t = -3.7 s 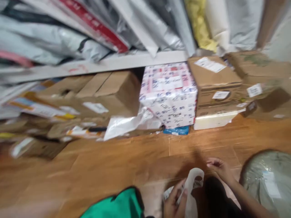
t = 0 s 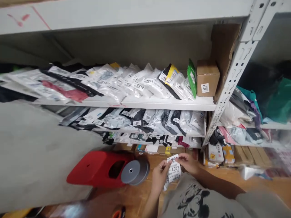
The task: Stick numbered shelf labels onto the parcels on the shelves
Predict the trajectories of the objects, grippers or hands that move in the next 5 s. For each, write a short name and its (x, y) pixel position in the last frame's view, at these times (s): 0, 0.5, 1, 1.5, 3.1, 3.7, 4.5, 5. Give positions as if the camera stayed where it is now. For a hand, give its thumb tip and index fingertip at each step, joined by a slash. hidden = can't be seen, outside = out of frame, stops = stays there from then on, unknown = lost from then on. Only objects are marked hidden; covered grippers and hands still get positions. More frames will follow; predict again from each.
strip of numbered white labels: (174, 170) (184, 180) (176, 169) (183, 163) (168, 156) stops
left hand: (173, 160)/(170, 169) (168, 168)/(170, 173) unknown
right hand: (174, 159)/(175, 160) (200, 159)/(200, 161) (230, 163)/(221, 163) (182, 154)/(183, 154) (170, 145)/(170, 147) (173, 144)/(172, 142) (174, 140)/(174, 142) (174, 140)/(174, 141)

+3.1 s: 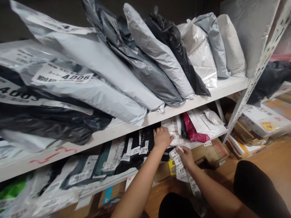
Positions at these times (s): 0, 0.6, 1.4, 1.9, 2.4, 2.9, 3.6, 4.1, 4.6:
strip of numbered white labels: (183, 172) (182, 170) (183, 172) (185, 171) (185, 175) (187, 164) (186, 168) (186, 169) (183, 168)
left hand: (172, 135)/(167, 129) (179, 135)/(179, 138) (179, 135)/(179, 136) (178, 132)/(179, 131) (179, 132)/(185, 128) (182, 132)/(185, 135) (185, 133)/(184, 131) (187, 133)/(184, 130) (185, 131)/(183, 129)
right hand: (177, 146)/(177, 151) (182, 141)/(179, 141) (180, 135)/(181, 140) (179, 135)/(180, 138) (185, 142)/(189, 149) (185, 139)/(183, 141) (185, 135)/(186, 140) (185, 136)/(187, 139) (186, 143)/(192, 150)

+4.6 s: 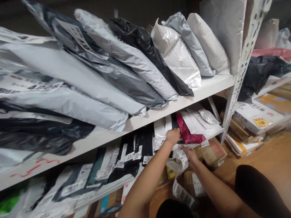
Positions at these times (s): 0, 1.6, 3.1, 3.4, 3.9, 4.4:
strip of numbered white labels: (178, 173) (193, 169) (202, 156) (202, 157) (211, 156) (206, 157)
left hand: (179, 134)/(178, 132) (187, 135)/(185, 135) (197, 130)/(195, 128) (198, 124)/(199, 122) (197, 124)/(199, 122) (200, 127)/(200, 125)
right hand: (180, 146)/(187, 153) (191, 157)/(193, 154) (207, 127)/(206, 126) (208, 126)/(205, 127) (205, 137)/(202, 133) (200, 135)/(199, 132)

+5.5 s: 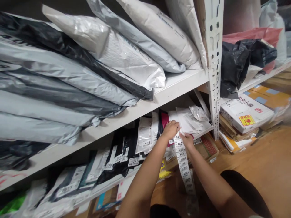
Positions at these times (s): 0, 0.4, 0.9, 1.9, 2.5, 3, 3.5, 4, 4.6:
strip of numbered white labels: (183, 162) (189, 165) (195, 161) (195, 157) (202, 155) (205, 143) (202, 144) (210, 145) (207, 132)
left hand: (180, 128)/(178, 128) (180, 128)/(179, 129) (182, 130)/(182, 127) (186, 124)/(186, 124) (187, 126)/(186, 121) (191, 128)/(193, 130) (194, 125)/(193, 124) (193, 126)/(192, 123) (194, 122)/(200, 123)
right hand: (178, 131)/(181, 138) (181, 137)/(188, 144) (187, 131)/(188, 130) (186, 130)/(192, 135) (192, 142)/(198, 142) (198, 127)/(198, 130) (195, 126)/(200, 131) (199, 128)/(207, 132) (204, 121)/(203, 121)

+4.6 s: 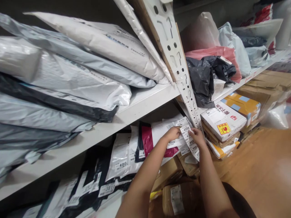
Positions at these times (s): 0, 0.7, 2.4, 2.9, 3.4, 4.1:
strip of numbered white labels: (192, 144) (188, 150) (198, 155) (195, 156) (192, 154) (187, 155)
left hand: (179, 134)/(184, 134) (182, 130)/(182, 130) (184, 130)/(184, 130) (181, 148)/(178, 133) (175, 147)/(169, 135) (165, 156)/(165, 138)
right hand: (188, 132)/(188, 131) (186, 132)/(187, 137) (188, 139)/(195, 142) (182, 129)/(185, 132) (176, 131)/(180, 133) (172, 131)/(177, 133)

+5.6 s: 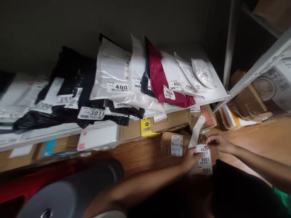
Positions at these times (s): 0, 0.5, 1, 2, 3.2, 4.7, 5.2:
strip of numbered white labels: (203, 159) (201, 172) (198, 169) (171, 166) (163, 158) (177, 166) (198, 141)
small brown and green cardboard box: (175, 145) (175, 145) (175, 145) (178, 144) (173, 150) (195, 162) (206, 125)
left hand: (206, 156)/(205, 156) (198, 173)/(194, 174) (196, 160)/(195, 165) (170, 165)/(170, 167) (163, 152)/(161, 154) (177, 162)/(178, 165) (201, 131)/(201, 132)
right hand: (204, 147)/(205, 147) (208, 159)/(208, 160) (195, 162)/(195, 161) (192, 148)/(194, 146) (190, 141)/(190, 145) unknown

